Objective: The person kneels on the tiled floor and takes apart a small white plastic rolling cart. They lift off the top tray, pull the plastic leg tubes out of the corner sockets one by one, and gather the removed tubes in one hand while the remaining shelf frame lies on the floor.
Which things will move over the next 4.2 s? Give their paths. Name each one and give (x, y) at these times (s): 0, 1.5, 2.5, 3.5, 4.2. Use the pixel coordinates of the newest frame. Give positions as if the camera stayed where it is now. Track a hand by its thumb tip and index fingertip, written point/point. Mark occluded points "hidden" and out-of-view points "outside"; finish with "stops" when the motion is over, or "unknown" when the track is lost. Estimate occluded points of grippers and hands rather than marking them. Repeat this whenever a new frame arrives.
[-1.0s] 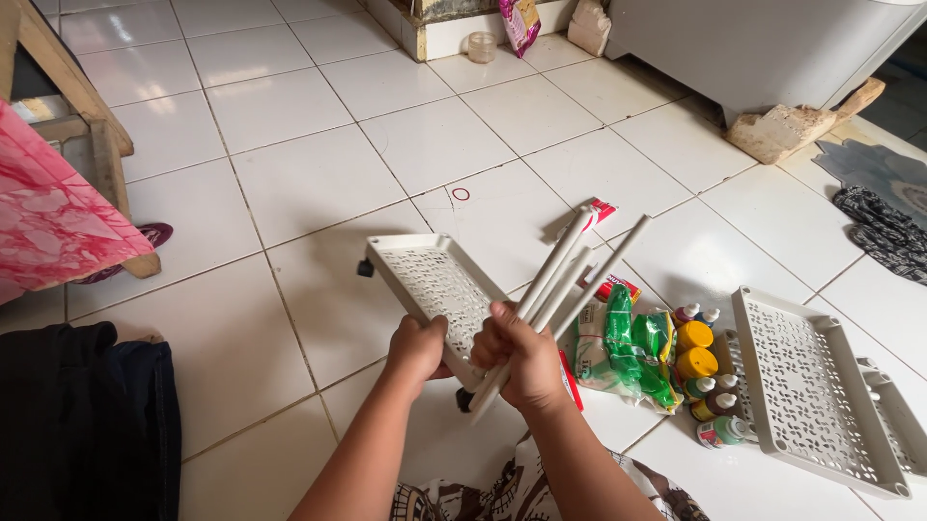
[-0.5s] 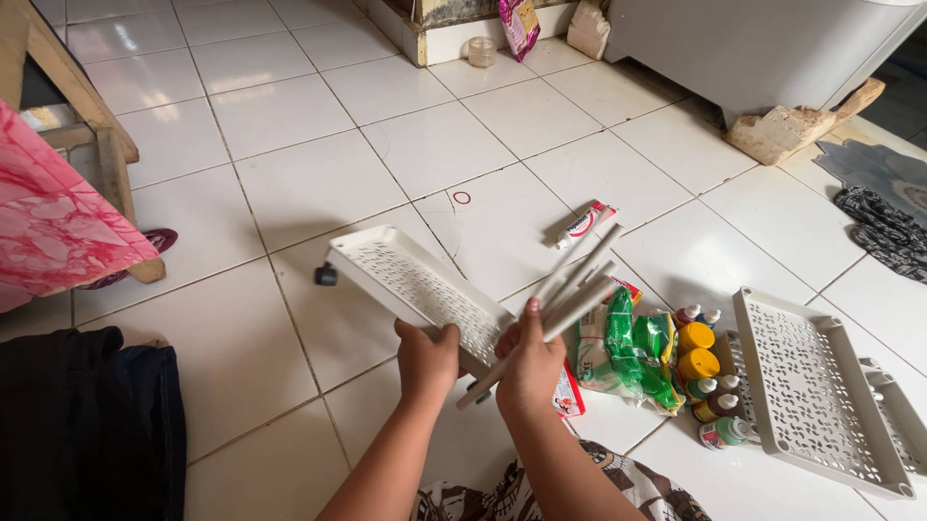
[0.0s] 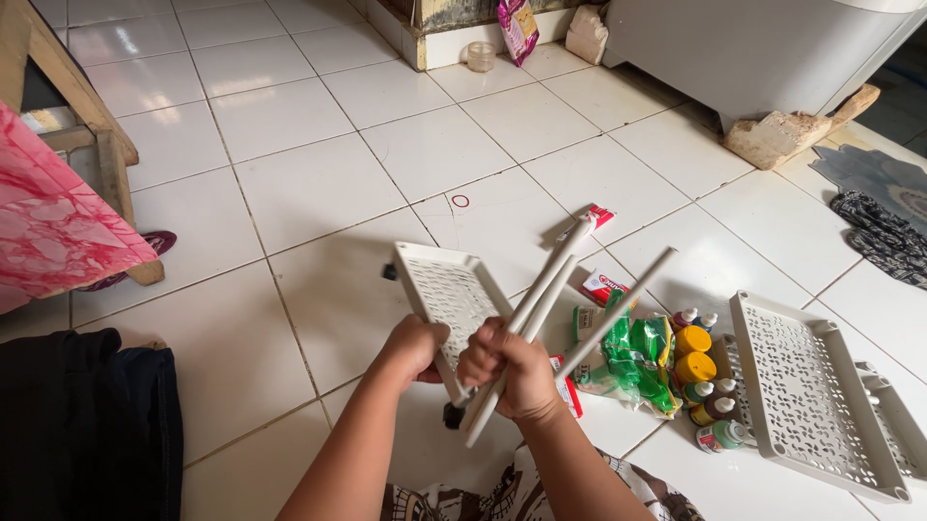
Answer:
white perforated tray with caster wheels: (456, 308) (445, 324) (442, 288) (479, 304) (470, 302)
bunch of white plastic tubes: (543, 318) (552, 321) (559, 295) (523, 310) (573, 303)
left hand: (447, 332)/(453, 332) (417, 334)/(414, 336) (368, 297)/(385, 295) (440, 323)/(449, 330) (447, 321)/(423, 325)
right hand: (484, 330)/(502, 352) (520, 325)/(525, 358) (530, 299)/(521, 304) (518, 305)/(493, 336) (540, 290)/(528, 304)

